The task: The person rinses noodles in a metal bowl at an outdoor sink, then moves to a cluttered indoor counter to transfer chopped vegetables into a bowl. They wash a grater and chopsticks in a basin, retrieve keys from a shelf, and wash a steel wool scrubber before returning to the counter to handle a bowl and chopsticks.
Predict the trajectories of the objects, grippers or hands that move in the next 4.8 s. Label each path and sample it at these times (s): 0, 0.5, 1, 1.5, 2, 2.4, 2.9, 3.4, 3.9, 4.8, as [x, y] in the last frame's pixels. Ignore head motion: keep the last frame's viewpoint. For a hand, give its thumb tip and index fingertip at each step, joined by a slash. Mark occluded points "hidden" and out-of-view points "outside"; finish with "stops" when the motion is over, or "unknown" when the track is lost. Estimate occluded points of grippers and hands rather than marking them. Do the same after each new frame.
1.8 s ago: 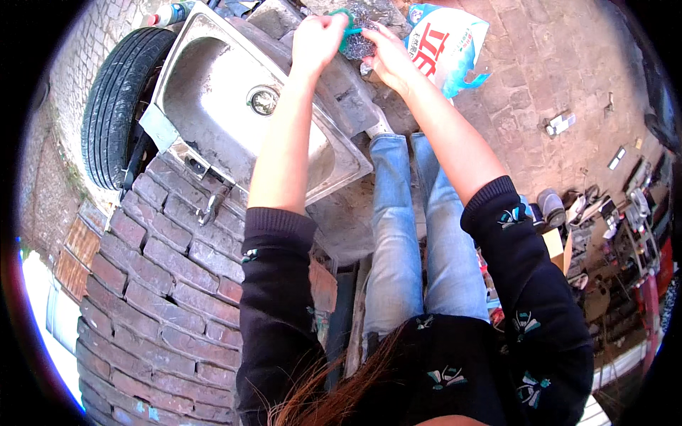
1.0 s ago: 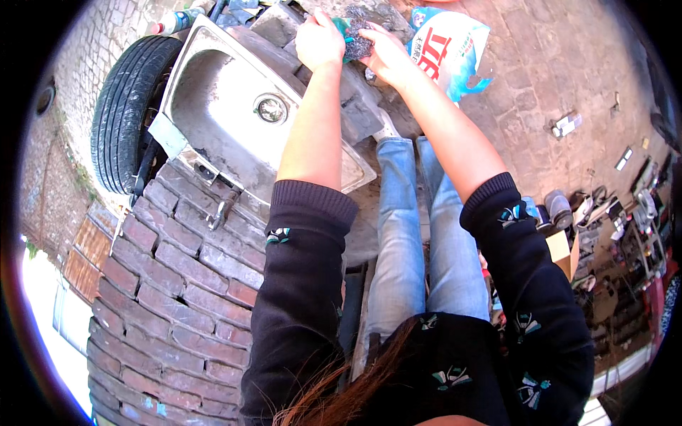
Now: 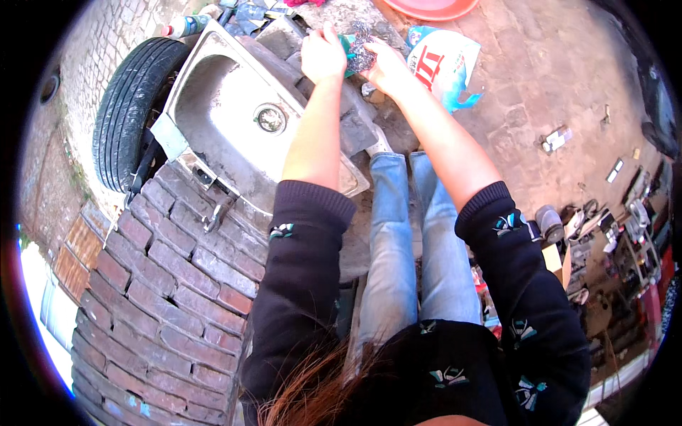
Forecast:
steel wool scrubber: [359, 53] [431, 95] [414, 262] [314, 365] [312, 377] [290, 363] [262, 366] [250, 355] [242, 348] [299, 366]
small green plastic container: [346, 50] [341, 63] [341, 63] [341, 63] hidden hidden hidden hidden hidden hidden
painted wooden door: hidden [269, 361] [269, 361] [248, 338] [243, 309] [209, 315] [165, 348] [185, 388] hidden hidden
left hand: [325, 26]/[322, 35] [279, 63]/[288, 56] [308, 318]/[304, 307] [303, 407]/[313, 406] [287, 404]/[298, 404] [253, 395]/[257, 391] [224, 383]/[221, 376] [220, 378]/[216, 369] [229, 367]/[227, 365] [309, 361]/[311, 360]
right hand: [365, 43]/[360, 33] [440, 91]/[430, 76] [419, 261]/[401, 243] [309, 365]/[306, 363] [308, 376]/[307, 375] [284, 361]/[288, 361] [261, 365]/[264, 364] [239, 350]/[241, 348] [243, 348]/[246, 346] [298, 366]/[299, 366]

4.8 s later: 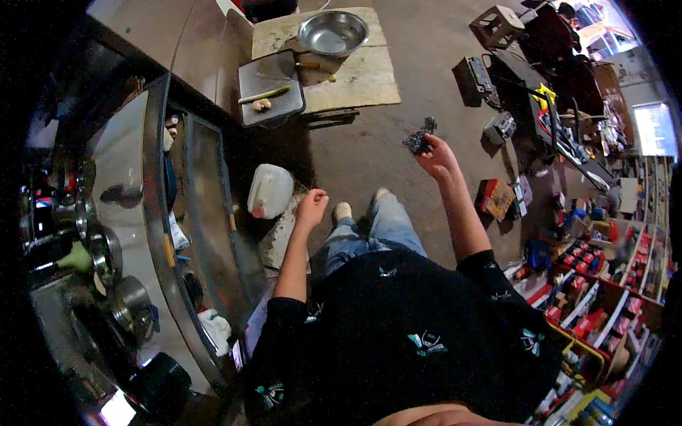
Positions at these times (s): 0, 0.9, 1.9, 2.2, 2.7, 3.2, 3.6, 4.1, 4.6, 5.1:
steel wool scrubber: [419, 137] [350, 47] [350, 47] hidden hidden hidden hidden hidden hidden hidden
large steel basin: [332, 33] [335, 24] [365, 43] [370, 49] [382, 56] stops
small green vegetable scrap: [332, 78] [332, 78] hidden hidden hidden [516, 205] [563, 222] [597, 237] [617, 246] [624, 205]
left hand: [326, 196]/[323, 193] [325, 67]/[317, 75] [344, 86]/[340, 90] [336, 95]/[332, 99] [317, 96]/[317, 100] [404, 135]/[401, 137] [482, 177]/[480, 175] [552, 197]/[549, 197] [596, 215]/[595, 214] [608, 196]/[607, 194]
right hand: [426, 134]/[421, 134] [358, 43]/[368, 37] [393, 78]/[394, 80] [387, 86]/[387, 89] [413, 106]/[411, 111] [521, 205]/[518, 200] [557, 269]/[556, 260] [585, 275]/[584, 272] [615, 248]/[614, 246] [622, 206]/[621, 206]

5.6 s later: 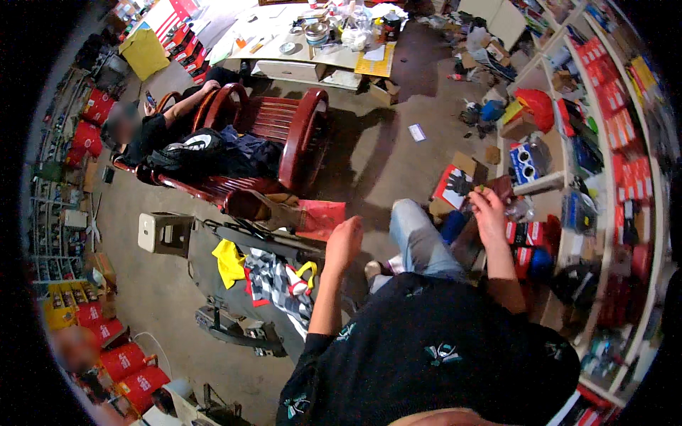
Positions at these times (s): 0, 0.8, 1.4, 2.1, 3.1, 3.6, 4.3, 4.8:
stack of small steel bowls: [317, 34] [317, 34] [317, 34] [317, 34] [321, 35] [340, 48] [378, 177] [415, 315]
bunch of chopsticks: [311, 51] [311, 51] [311, 51] [309, 50] [302, 35] [309, 52] [388, 219] [444, 345]
small green vegetable scrap: [478, 190] [396, 45] [370, 53] [348, 51] hidden hidden hidden hidden
left hand: [362, 232]/[360, 219] [341, 94]/[334, 92] [317, 61]/[309, 61] [314, 61]/[309, 60] [306, 38]/[312, 46] [321, 61]/[330, 64] [401, 211]/[397, 198] [443, 319]/[433, 313]
right hand: [476, 194]/[476, 190] [392, 33]/[391, 36] [357, 30]/[357, 34] [337, 33]/[338, 36] [328, 21]/[323, 29] [337, 30]/[334, 42] [340, 169]/[360, 179] [377, 340]/[392, 327]

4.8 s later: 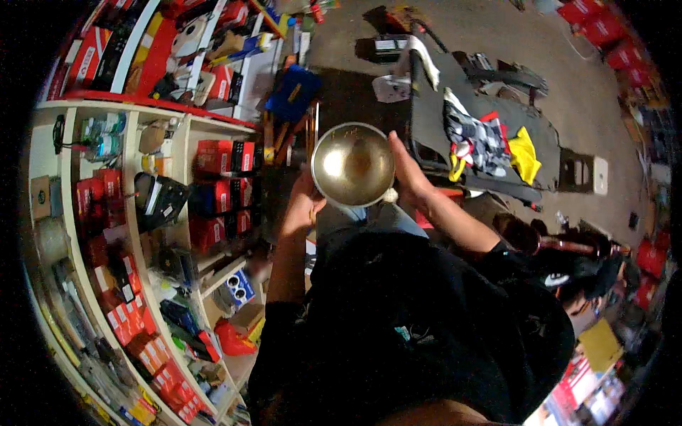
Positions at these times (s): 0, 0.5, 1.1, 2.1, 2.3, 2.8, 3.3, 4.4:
stack of small steel bowls: [353, 165] [314, 44] outside outside outside outside outside outside
bunch of chopsticks: [312, 138] [282, 18] outside outside outside outside outside outside
left hand: [318, 164]/[331, 168] [288, 60]/[295, 51] outside outside outside outside outside outside
right hand: [397, 136]/[376, 144] [345, 8]/[330, 26] outside outside outside outside outside outside

